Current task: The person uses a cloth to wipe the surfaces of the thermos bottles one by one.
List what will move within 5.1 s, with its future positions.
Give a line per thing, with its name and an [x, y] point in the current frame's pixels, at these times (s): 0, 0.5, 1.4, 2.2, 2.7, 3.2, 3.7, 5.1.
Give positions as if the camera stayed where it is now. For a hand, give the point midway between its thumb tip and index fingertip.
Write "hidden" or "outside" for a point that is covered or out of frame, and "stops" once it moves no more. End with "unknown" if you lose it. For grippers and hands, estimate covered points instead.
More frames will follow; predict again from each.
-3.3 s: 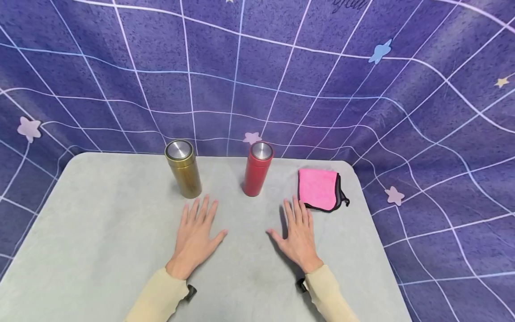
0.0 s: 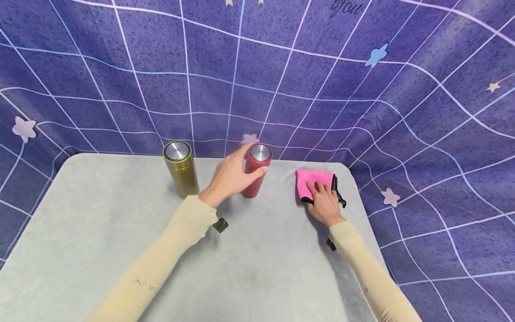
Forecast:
pink cloth with black trim: [316, 186] [317, 181] [309, 179] [290, 178] [280, 177] [277, 174] [275, 176] [279, 183]
left hand: [255, 155] [255, 157] [254, 156] [250, 160] [249, 160] [251, 159] [249, 161] [245, 150]
right hand: [302, 192] [306, 186] [301, 178] [288, 177] [273, 174] [271, 178] [272, 181] [276, 184]

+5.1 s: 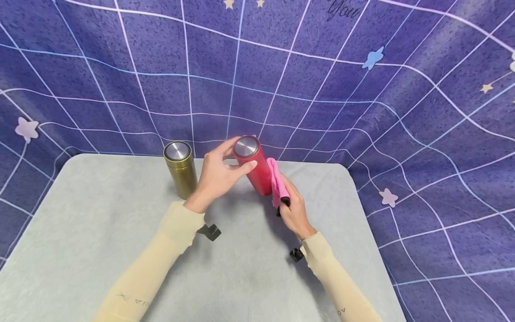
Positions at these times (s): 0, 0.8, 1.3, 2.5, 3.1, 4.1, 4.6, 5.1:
red thermos bottle: [256, 167] [256, 174] [257, 178] [256, 184] [254, 187] [250, 190] stops
pink cloth with black trim: [278, 182] [276, 183] [276, 175] [276, 182] [272, 192] [264, 196] [261, 209] [260, 227]
right hand: [275, 184] [267, 178] [269, 175] [268, 186] [261, 199] [251, 207] [250, 223] [245, 241]

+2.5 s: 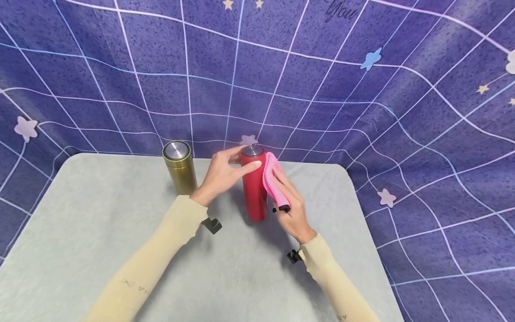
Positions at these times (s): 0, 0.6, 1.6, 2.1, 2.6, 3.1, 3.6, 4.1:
pink cloth with black trim: [274, 182] [271, 192] [263, 196] [260, 209] [258, 227] [260, 225] [262, 212] [263, 203]
left hand: [249, 155] [246, 153] [246, 153] [242, 151] [240, 148] [241, 146] [242, 148] [244, 151]
right hand: [267, 186] [260, 199] [249, 207] [248, 223] [244, 241] [243, 239] [244, 225] [246, 216]

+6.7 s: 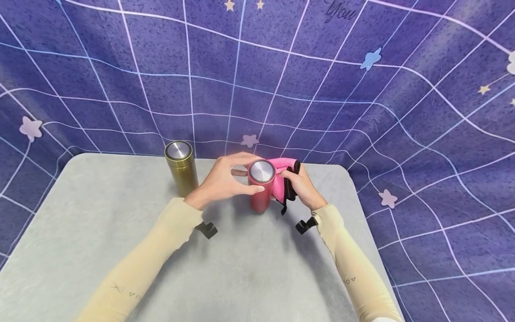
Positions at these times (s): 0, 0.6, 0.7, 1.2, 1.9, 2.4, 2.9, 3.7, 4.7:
red thermos bottle: [261, 188] [262, 186] [262, 186] [262, 184] [263, 187] [261, 190] [257, 192] [254, 191] [258, 204]
pink cloth with black trim: [282, 179] [281, 185] [281, 187] [279, 191] [280, 187] [280, 182] [280, 186] [284, 188] [270, 193]
left hand: [258, 174] [259, 173] [259, 173] [258, 169] [260, 173] [260, 176] [255, 172] [245, 160] [248, 166]
right hand: [269, 168] [269, 180] [269, 181] [268, 184] [267, 182] [266, 174] [268, 173] [281, 186] [265, 200]

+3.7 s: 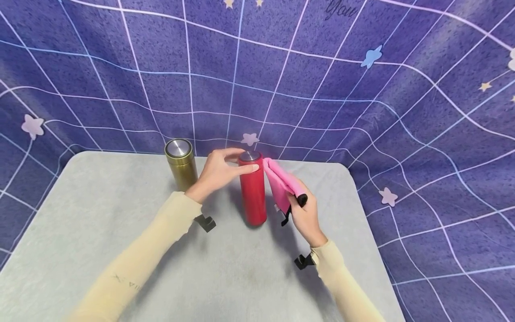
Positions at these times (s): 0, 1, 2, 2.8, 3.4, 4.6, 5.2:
red thermos bottle: [253, 190] [258, 202] [250, 206] stops
pink cloth with black trim: [284, 186] [269, 191] [256, 197] [257, 201] [258, 209] [258, 228] [256, 214]
left hand: [245, 159] [248, 164] [249, 162] [249, 166] [246, 174] [243, 169] [243, 170]
right hand: [281, 184] [264, 198] [239, 214] [232, 223] [237, 234] [242, 253] [237, 236]

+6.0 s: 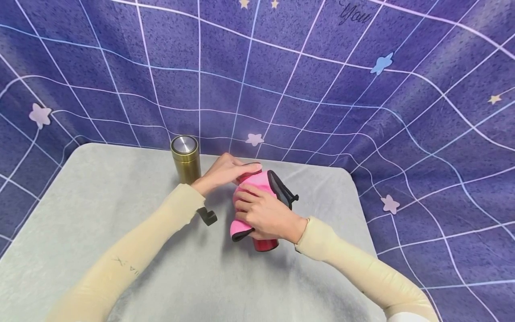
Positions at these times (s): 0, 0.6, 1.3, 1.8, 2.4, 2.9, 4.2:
red thermos bottle: [258, 208] [255, 208] [253, 202] [257, 192] [261, 187] [263, 186] [265, 186]
pink cloth with black trim: [257, 202] [256, 204] [275, 198] [290, 191] [291, 182] [290, 182] [291, 175]
left hand: [249, 174] [250, 172] [245, 165] [255, 166] [262, 173] [260, 176] [263, 183]
right hand: [239, 221] [239, 223] [269, 196] [292, 185] [293, 175] [291, 176] [291, 168]

